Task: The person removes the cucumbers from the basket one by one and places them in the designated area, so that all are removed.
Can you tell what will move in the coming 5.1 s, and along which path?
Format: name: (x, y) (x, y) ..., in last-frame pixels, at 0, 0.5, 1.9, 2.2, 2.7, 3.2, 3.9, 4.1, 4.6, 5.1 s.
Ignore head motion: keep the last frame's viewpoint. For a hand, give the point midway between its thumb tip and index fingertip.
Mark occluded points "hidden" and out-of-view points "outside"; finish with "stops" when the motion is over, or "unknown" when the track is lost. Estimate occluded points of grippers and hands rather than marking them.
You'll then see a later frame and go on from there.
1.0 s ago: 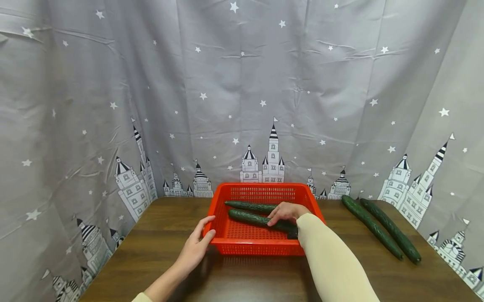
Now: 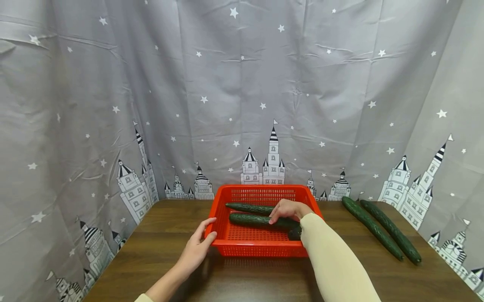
green cucumber: (263, 221) (268, 220) (283, 193) (295, 188) (313, 191) (333, 196) (349, 209) (351, 214) (351, 222) (347, 223)
right hand: (260, 221) (263, 218) (276, 192) (288, 186) (307, 189) (325, 193) (343, 210) (346, 214) (349, 222) (348, 228)

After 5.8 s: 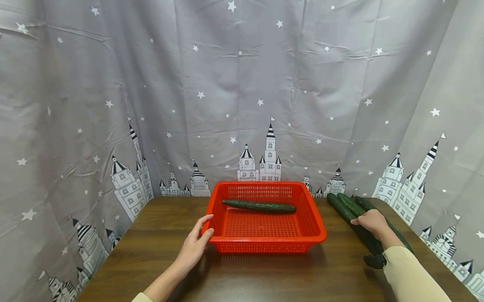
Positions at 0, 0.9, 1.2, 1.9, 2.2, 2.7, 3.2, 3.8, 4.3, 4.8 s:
right hand: (347, 223) (343, 215) (335, 204) (310, 189) (300, 185) (283, 182) (272, 185) (263, 194) (261, 203) (263, 206)

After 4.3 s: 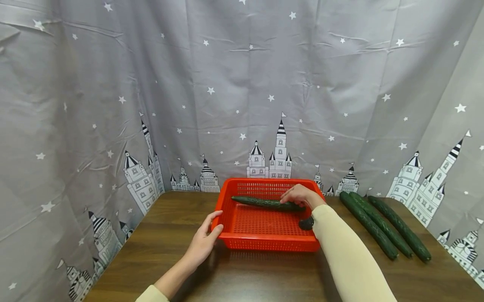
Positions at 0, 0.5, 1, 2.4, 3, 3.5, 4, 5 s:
green cucumber: (268, 204) (268, 206) (269, 207) (270, 208) (271, 193) (281, 184) (295, 181) (326, 187)
right hand: (271, 200) (272, 204) (271, 208) (268, 207) (267, 195) (275, 184) (288, 182) (315, 187)

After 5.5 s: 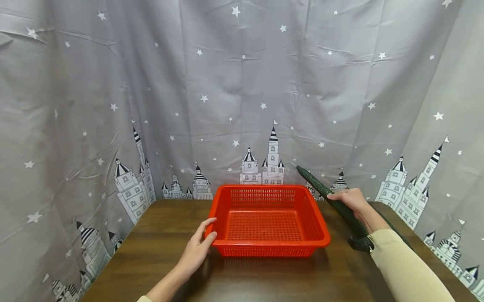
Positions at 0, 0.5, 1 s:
green cucumber: (329, 196) (336, 205) (340, 217)
right hand: (320, 197) (327, 207) (329, 221)

